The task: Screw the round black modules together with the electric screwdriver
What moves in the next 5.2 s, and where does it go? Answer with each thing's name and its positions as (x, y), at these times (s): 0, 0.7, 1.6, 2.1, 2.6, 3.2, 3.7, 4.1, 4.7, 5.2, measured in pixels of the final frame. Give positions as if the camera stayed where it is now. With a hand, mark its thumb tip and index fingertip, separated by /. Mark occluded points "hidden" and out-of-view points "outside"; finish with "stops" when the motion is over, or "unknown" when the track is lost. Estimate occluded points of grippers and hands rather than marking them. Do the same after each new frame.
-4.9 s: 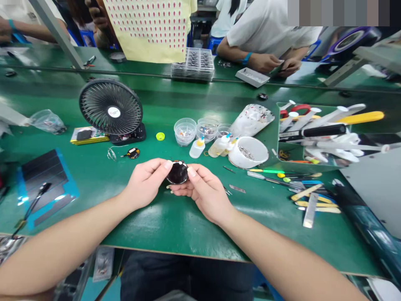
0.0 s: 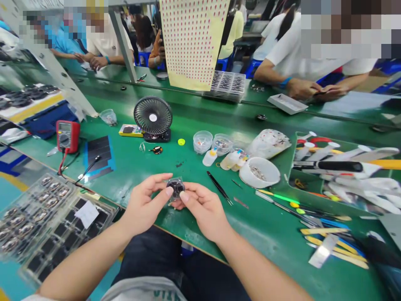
left hand: (172, 188)/(172, 176) (172, 189)/(173, 180) (174, 184)/(177, 181) (173, 182)/(176, 181) (178, 199)/(177, 178) (179, 195)/(176, 181) (173, 194)/(176, 181) stops
right hand: (182, 193)/(176, 186) (186, 187)/(173, 186) (185, 188)/(173, 187) (185, 187)/(173, 188) (187, 184)/(173, 185) (184, 186)/(173, 186) stops

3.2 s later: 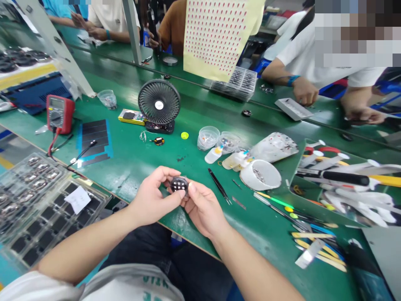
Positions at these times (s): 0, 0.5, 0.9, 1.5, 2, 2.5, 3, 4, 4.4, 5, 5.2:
left hand: (182, 192)/(179, 177) (175, 190)/(179, 177) (176, 185)/(179, 177) (178, 188)/(179, 178) (176, 187)/(178, 178) (177, 192)/(178, 178) (183, 194)/(178, 177) (174, 187)/(178, 177) (176, 192)/(178, 177) (174, 190)/(178, 178) (177, 189)/(178, 179)
right hand: (190, 183)/(176, 182) (191, 182)/(178, 190) (191, 183)/(179, 187) (190, 183)/(178, 187) (189, 184)/(176, 184) stops

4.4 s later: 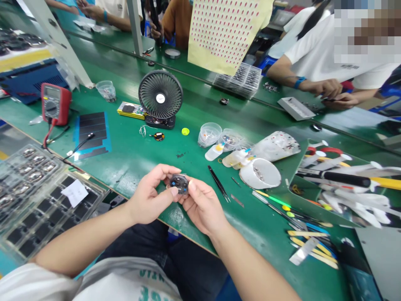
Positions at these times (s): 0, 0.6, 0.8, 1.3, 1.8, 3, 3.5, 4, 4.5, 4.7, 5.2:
round black smartwatch module: (179, 184) (180, 185) (179, 185) (180, 184) (179, 184) (178, 184) (180, 184) (170, 192) (166, 194) (165, 198) (162, 197)
left hand: (175, 188)/(178, 173) (174, 186)/(178, 173) (177, 185)/(178, 175) (178, 187)/(179, 174) (180, 190)/(179, 173) (179, 190)/(178, 175) (174, 180)/(176, 172) (160, 196)/(169, 197) (162, 200)/(168, 184) (167, 205)/(162, 192) (122, 136)/(154, 143)
right hand: (190, 182)/(179, 177) (190, 182)/(178, 179) (189, 182)/(177, 179) (190, 181)/(178, 180) (190, 181)/(179, 178) (189, 183)/(179, 177) (189, 182)/(178, 178) (190, 175)/(180, 174) (196, 168)/(195, 162) (202, 165)/(204, 160) (209, 158)/(223, 150)

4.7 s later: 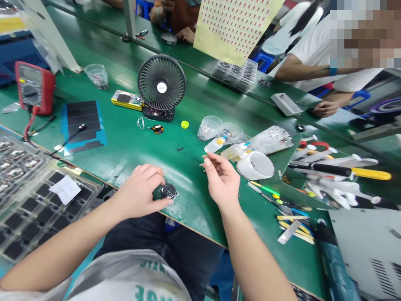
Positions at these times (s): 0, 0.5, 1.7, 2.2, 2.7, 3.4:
squeeze bottle with blue needle tip: (234, 151) (234, 151) (237, 151) (229, 197) (201, 217) (195, 224)
left hand: (169, 199)/(164, 186) (122, 128)/(156, 136) (161, 197)/(169, 187) (167, 202)/(170, 186) stops
right hand: (205, 159)/(206, 154) (210, 151)/(222, 143) (228, 150)/(236, 145) (220, 193)/(230, 187) (193, 226)/(203, 205) (188, 229)/(197, 219)

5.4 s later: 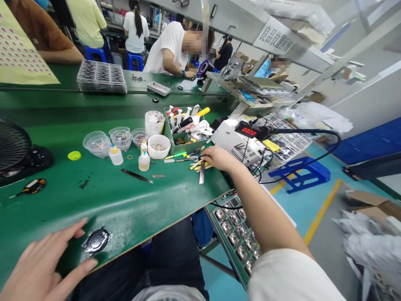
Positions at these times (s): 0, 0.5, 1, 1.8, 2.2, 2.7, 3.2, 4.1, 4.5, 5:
round black smartwatch module: (96, 242) (96, 242) (96, 242) (96, 242) (96, 242) (121, 229) (121, 223) (93, 233) (95, 233) (96, 235)
flat metal pry blade with black and blue grip: hidden hidden hidden (152, 189) (153, 190) (118, 215) (123, 212) (174, 179) (114, 220) (111, 218)
clear round protective film with small sticker: hidden hidden hidden hidden hidden (121, 207) (113, 209) outside stops
right hand: (202, 156)/(199, 157) (204, 151)/(203, 152) (199, 157)/(196, 156) (169, 185)/(168, 183) (149, 194)/(156, 193) (110, 232)/(128, 218) (118, 222)/(128, 216) (166, 183)/(178, 172) (103, 214)/(113, 210) (97, 212)/(109, 211)

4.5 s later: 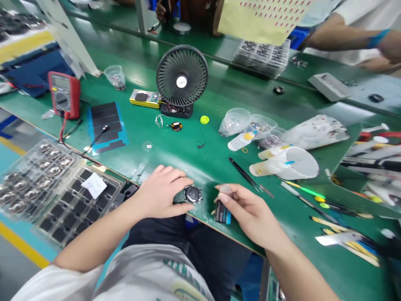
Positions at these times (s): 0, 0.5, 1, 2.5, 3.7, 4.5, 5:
flat metal pry blade with black and blue grip: (223, 207) (219, 202) (219, 200) (218, 205) (213, 210) (213, 208) (211, 211)
left hand: (191, 204)/(192, 184) (192, 206)/(192, 188) (191, 206)/(193, 188) (189, 202)/(191, 191) stops
right hand: (219, 194)/(215, 193) (211, 186)/(210, 190) (211, 192)/(207, 185) (205, 190)/(205, 193) (201, 192)/(202, 200) (200, 191)/(202, 200) (205, 194)/(203, 201)

